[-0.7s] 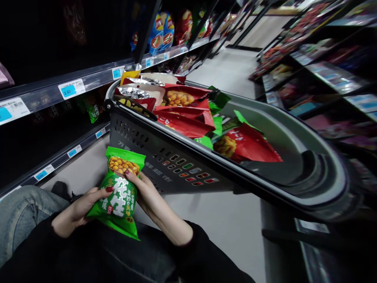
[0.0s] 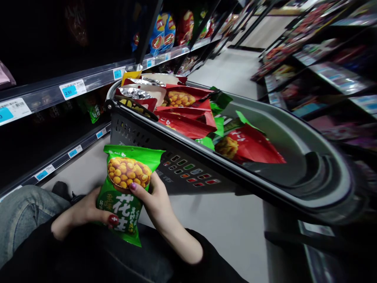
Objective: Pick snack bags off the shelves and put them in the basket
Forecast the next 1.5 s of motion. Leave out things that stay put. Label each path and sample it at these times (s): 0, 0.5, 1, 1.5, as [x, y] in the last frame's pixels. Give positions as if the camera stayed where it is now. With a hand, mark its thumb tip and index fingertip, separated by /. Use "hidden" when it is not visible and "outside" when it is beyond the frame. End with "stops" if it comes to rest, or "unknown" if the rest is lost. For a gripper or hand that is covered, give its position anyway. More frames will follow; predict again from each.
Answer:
left hand: [121, 222]/[129, 192] [121, 219]/[129, 192] [119, 199]/[118, 195] [116, 193]/[115, 190]
right hand: [127, 180]/[132, 165] [126, 182]/[130, 165] [125, 173]/[123, 167] [123, 170]/[120, 168]

